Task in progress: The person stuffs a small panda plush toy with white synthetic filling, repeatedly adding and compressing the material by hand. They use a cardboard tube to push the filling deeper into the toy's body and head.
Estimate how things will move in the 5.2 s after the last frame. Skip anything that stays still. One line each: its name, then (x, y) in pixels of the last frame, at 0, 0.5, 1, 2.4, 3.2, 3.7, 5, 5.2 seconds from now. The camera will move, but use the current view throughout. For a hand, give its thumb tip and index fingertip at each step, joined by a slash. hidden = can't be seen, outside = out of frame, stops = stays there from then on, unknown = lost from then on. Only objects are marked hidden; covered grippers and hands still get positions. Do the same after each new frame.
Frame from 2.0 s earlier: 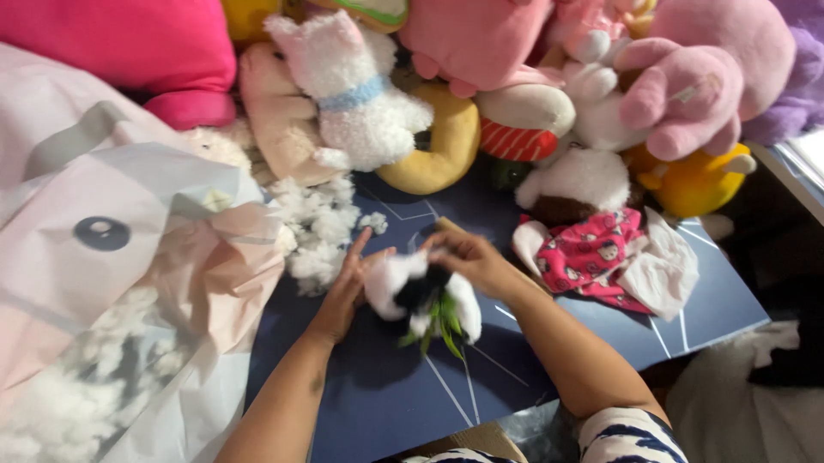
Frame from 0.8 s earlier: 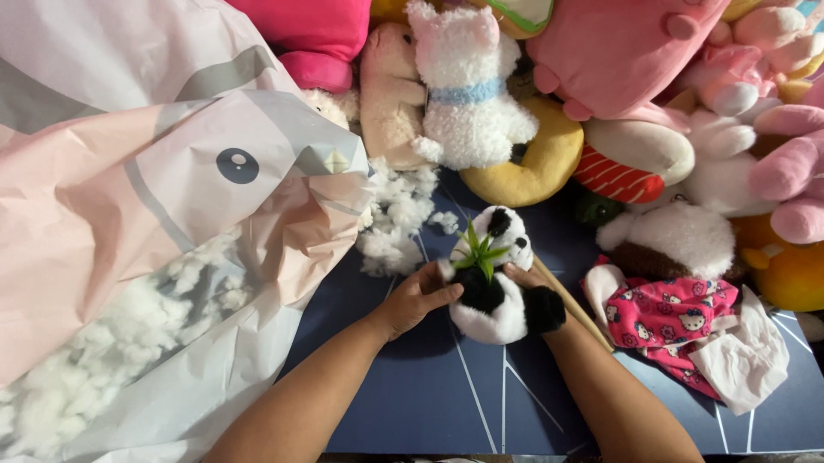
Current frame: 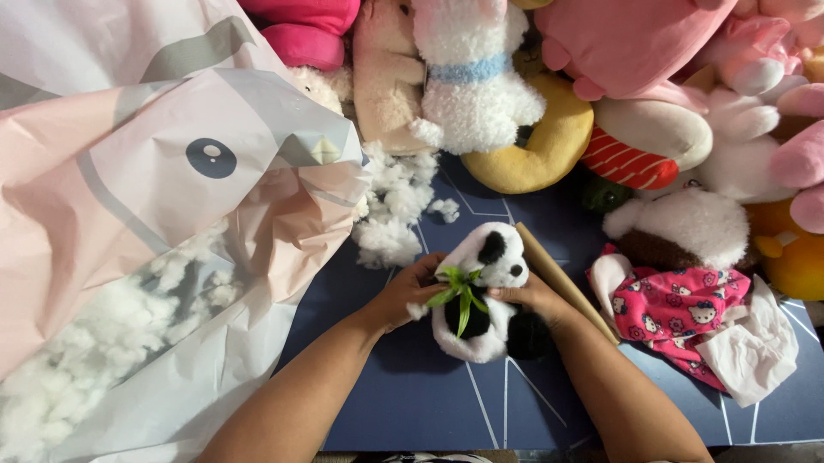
panda plush toy with green leaves: (483, 293) (477, 289) (487, 289) (484, 294) (479, 310) (491, 328) (462, 273) (462, 281)
tiny tuft of white stuffing: (416, 310) (394, 369) stops
left hand: (452, 286)/(463, 266) (451, 271)/(439, 276) (456, 277)/(459, 268) (454, 276)/(451, 276) (454, 296)/(457, 274) (462, 296)/(459, 276) (441, 262)/(438, 251) (441, 265)/(443, 250)
right hand: (479, 295)/(476, 271) (471, 292)/(466, 265) (482, 282)/(479, 266) (491, 288)/(482, 269) (506, 264)/(486, 268) (498, 282)/(502, 279) unknown

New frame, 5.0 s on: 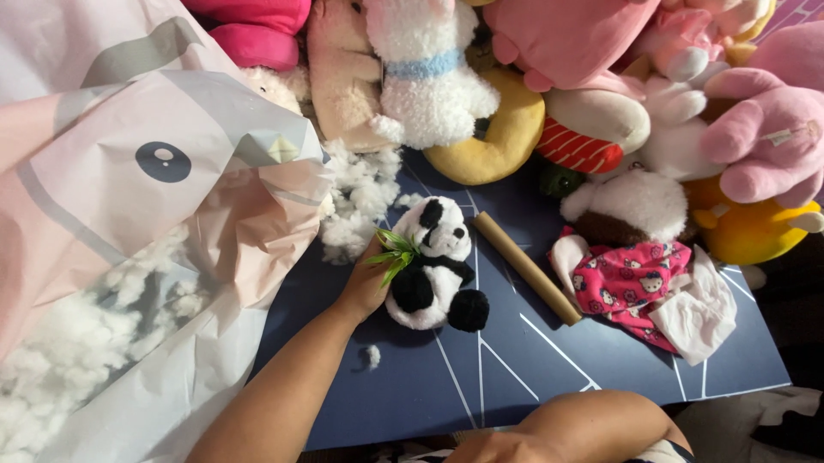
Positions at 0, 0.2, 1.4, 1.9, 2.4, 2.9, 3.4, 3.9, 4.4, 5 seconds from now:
panda plush toy with green leaves: (430, 264) (431, 271) (412, 282) (417, 263) (415, 261) (413, 246) (412, 261) (408, 263) (461, 239) (459, 242)
handful of white stuffing: hidden hidden hidden hidden hidden hidden hidden hidden (40, 379) (44, 348)
left hand: (409, 254)/(406, 243) (409, 257)/(410, 242) (394, 247)/(404, 248) (396, 255)/(405, 238) (417, 273)/(379, 231) (389, 257)/(371, 210) (392, 263)/(415, 259) (398, 260)/(390, 261) (391, 277)/(380, 251) (97, 357)/outside

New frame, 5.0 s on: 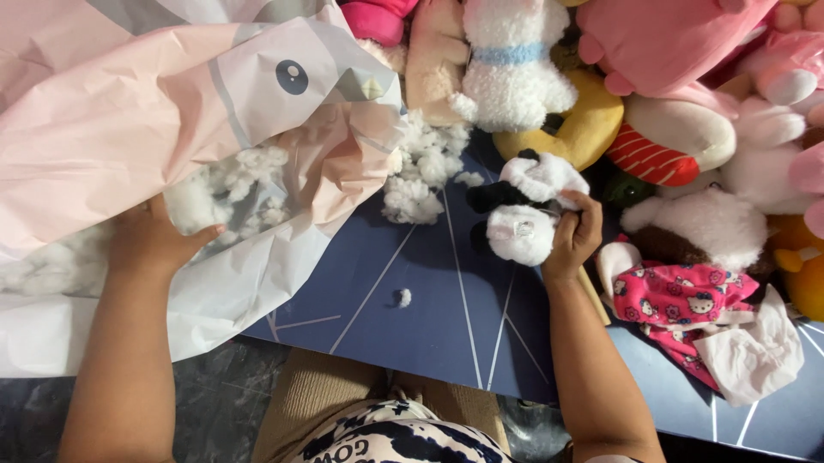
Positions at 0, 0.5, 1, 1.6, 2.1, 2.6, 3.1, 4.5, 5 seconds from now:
panda plush toy with green leaves: (528, 208) (526, 208) (554, 205) (546, 209) (546, 208) (542, 208) (538, 208) (542, 216) (548, 216)
handful of white stuffing: (193, 206) (222, 207) (507, 195) (468, 219) stops
long clump of white stuffing: hidden hidden hidden hidden hidden hidden (248, 295) (399, 326) (461, 242)
left hand: (222, 226)/(150, 176) (204, 231)/(192, 203) (478, 205)/(504, 177) (176, 195)/(171, 178) unknown
right hand: (574, 216)/(565, 198) (571, 214)/(558, 196) (592, 215)/(588, 201) (587, 211)/(582, 199) (588, 210)/(582, 198) (584, 209)/(579, 196) (580, 216)/(573, 198) (584, 225)/(580, 209) (586, 222)/(583, 209)

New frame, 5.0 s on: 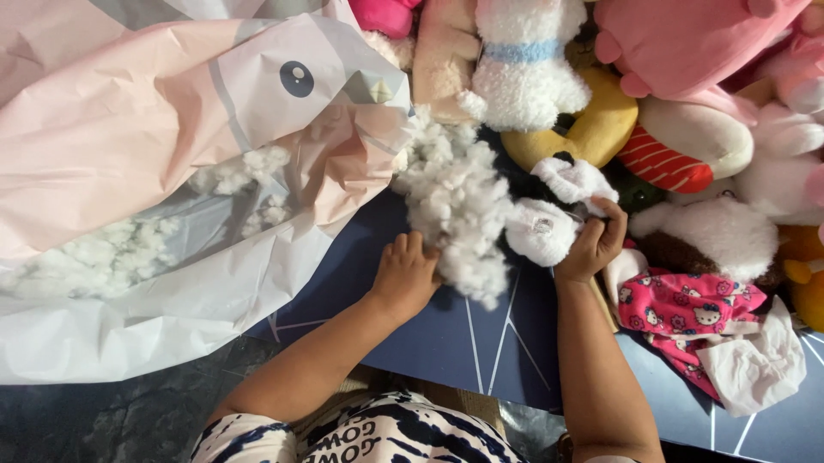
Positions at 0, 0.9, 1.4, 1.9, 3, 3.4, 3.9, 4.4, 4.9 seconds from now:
panda plush toy with green leaves: (556, 210) (555, 214) (553, 214) (551, 213) (550, 212) (550, 211) (562, 211) (589, 192) (447, 293)
long clump of white stuffing: (466, 234) (462, 272) (462, 272) (462, 272) (462, 272) (462, 272) (462, 272) (462, 272) (462, 188)
large clump of white stuffing: hidden hidden hidden hidden (260, 240) (371, 263) (506, 90) (442, 108) (442, 108)
right hand: (595, 217)/(593, 204) (597, 217)/(593, 203) (598, 216)/(593, 203) (596, 217)/(591, 203) (592, 216)/(587, 204) (593, 217)/(590, 202) (598, 225)/(607, 211) (606, 232)/(612, 229) (480, 275)/(458, 263)

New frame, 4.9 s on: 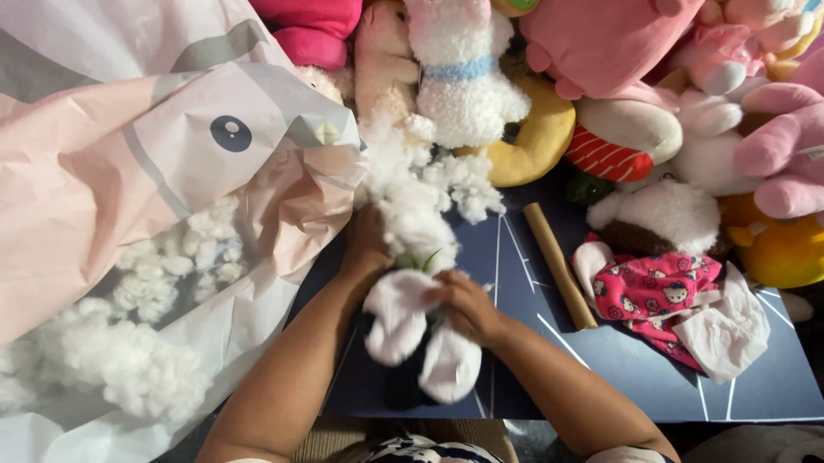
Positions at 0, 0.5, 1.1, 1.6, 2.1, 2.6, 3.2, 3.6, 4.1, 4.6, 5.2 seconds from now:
panda plush toy with green leaves: (422, 334) (476, 239) (435, 252) (406, 238) (410, 241) (416, 240) (416, 241) (416, 241) (426, 247) (424, 251) (407, 231)
long clump of white stuffing: (418, 225) (472, 180) stops
left hand: (399, 241)/(385, 210) (447, 262)/(439, 218) (417, 253)/(416, 228) (388, 240)/(390, 231) (386, 235)/(393, 226) (388, 233)/(392, 214) (389, 236)/(394, 219) (386, 238)/(389, 217) (413, 246)/(404, 208) (420, 255)/(419, 230) (405, 231)/(403, 217)
right hand: (451, 310)/(428, 301) (518, 235)/(506, 225) (508, 251)/(499, 221) (469, 254)/(472, 228) (463, 262)/(452, 243) (459, 269)/(453, 231) (455, 271)/(452, 223) (457, 270)/(451, 232) (458, 276)/(456, 251) (469, 256)/(470, 238) (479, 251)/(474, 232)

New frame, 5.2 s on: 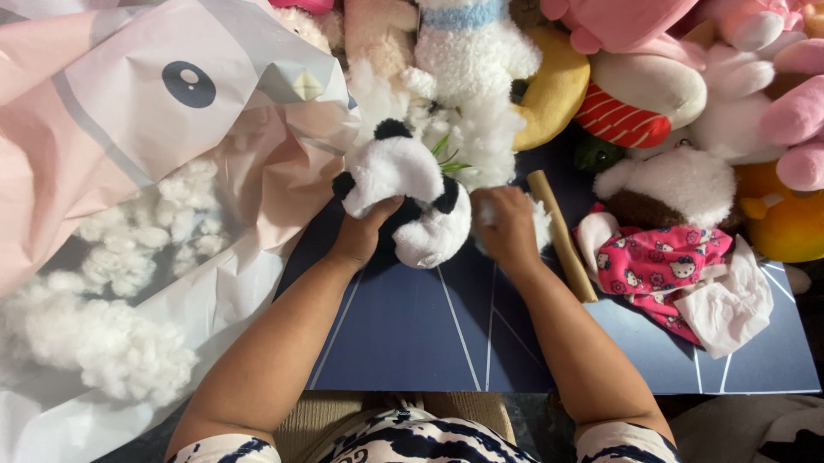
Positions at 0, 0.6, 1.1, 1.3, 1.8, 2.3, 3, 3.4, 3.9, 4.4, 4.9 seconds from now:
panda plush toy with green leaves: (407, 195) (428, 208) (448, 210) (454, 228) (436, 210) (426, 203) (437, 217) (413, 193) (436, 231) (437, 254) (424, 215)
small wad of white stuffing: (515, 224) (507, 225) (517, 219) (520, 225) (514, 225) (507, 224) (492, 227) (480, 209) (483, 231) (475, 237) (458, 212)
left hand: (405, 195)/(403, 180) (426, 217)/(421, 192) (434, 234)/(439, 210) (442, 243)/(450, 218) (443, 234)/(426, 192) (433, 216)/(417, 182) (449, 237)/(427, 190) (427, 212)/(415, 176) (451, 263)/(440, 211) (447, 285)/(447, 237) (442, 246)/(441, 207)
right hand: (483, 217)/(477, 197) (444, 245)/(435, 234) (466, 225)/(460, 218) (469, 238)/(464, 246) (463, 234)/(446, 218) (456, 228)/(462, 211) (466, 224)/(482, 234) (459, 240)/(446, 209) (463, 229)/(462, 229) (469, 237)/(476, 236) (474, 230)/(475, 227)

